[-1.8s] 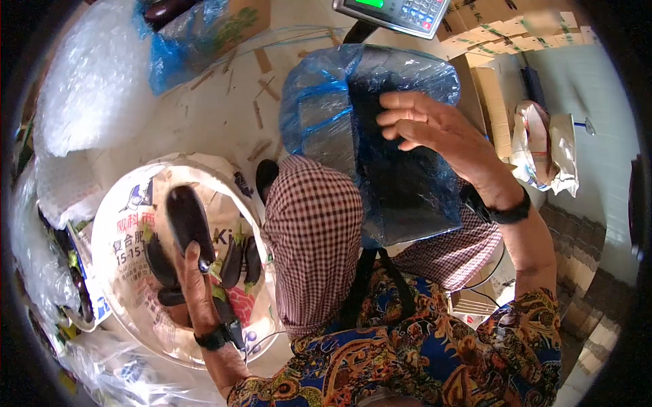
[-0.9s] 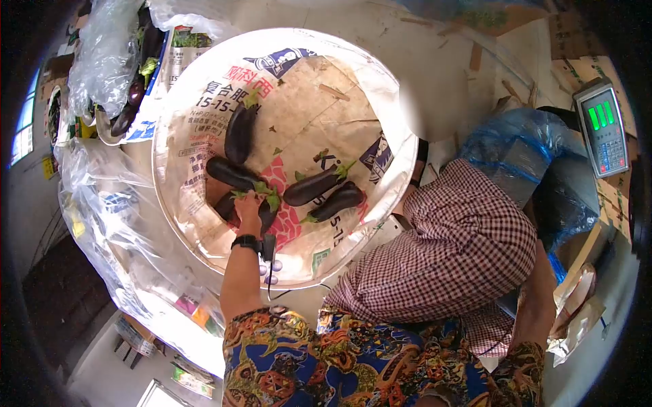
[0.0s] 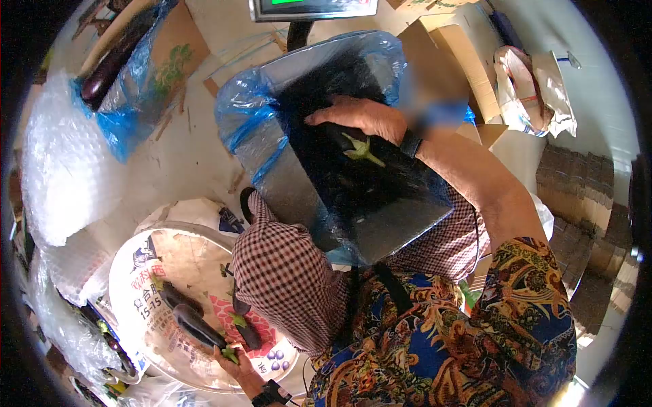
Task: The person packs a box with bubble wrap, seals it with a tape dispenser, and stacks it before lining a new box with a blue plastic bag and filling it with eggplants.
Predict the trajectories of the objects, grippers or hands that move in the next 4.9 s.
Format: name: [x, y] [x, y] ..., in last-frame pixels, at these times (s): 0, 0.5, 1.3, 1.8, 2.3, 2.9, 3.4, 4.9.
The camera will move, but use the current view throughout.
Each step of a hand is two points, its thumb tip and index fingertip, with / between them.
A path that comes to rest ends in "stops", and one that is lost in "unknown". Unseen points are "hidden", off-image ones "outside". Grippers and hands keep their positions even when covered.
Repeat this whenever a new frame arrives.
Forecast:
dark purple eggplant: [343, 133] [325, 134] [300, 138] hidden hidden hidden hidden hidden
long dark purple eggplant: [201, 328] [187, 312] [151, 256] [395, 135] [350, 142] hidden hidden hidden
plump dark purple eggplant: [176, 297] [176, 297] [176, 297] [176, 297] [176, 297] [176, 297] [176, 297] [417, 151]
left hand: [213, 346]/[217, 338] [213, 348]/[210, 336] [192, 343]/[169, 311] [309, 148]/[342, 95] [350, 109]/[359, 98] [105, 202]/[129, 151] [227, 335]/[224, 331] [212, 174]/[191, 111]
right hand: [314, 127]/[314, 108] [330, 161]/[321, 124] [295, 124]/[291, 108] [328, 215]/[327, 209] [336, 214]/[336, 211] [325, 135]/[323, 100] [323, 125]/[322, 105] [434, 141]/[382, 115]

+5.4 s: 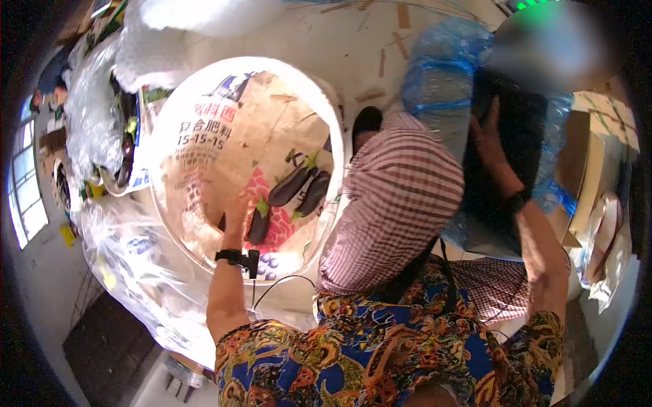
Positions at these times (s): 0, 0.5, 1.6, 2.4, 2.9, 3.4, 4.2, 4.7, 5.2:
curved dark purple eggplant: [314, 193] [314, 193] [314, 193] [295, 179] [321, 177] [321, 177] [321, 177] [321, 177] hidden
green-capped purple eggplant: [259, 224] [259, 224] [259, 224] [259, 224] [271, 222] [521, 196] [513, 119] hidden hidden
slender dark purple eggplant: [223, 222] [223, 222] [223, 222] [223, 222] [223, 222] [223, 222] [232, 221] [234, 223] [222, 125]
left hand: [251, 197]/[252, 194] [299, 202]/[283, 186] [301, 195]/[295, 183] [290, 190]/[290, 184] [284, 218]/[267, 205] [456, 269]/[489, 221] [241, 210]/[232, 206] [254, 216]/[238, 209] [163, 146]/[155, 123]
right hand: [464, 115]/[493, 97] [492, 131]/[506, 111] [481, 169]/[489, 151] [489, 170]/[492, 156] [506, 190]/[503, 171] [567, 245]/[540, 205] [505, 140]/[518, 116] [517, 180]/[522, 168] [535, 189]/[532, 167]

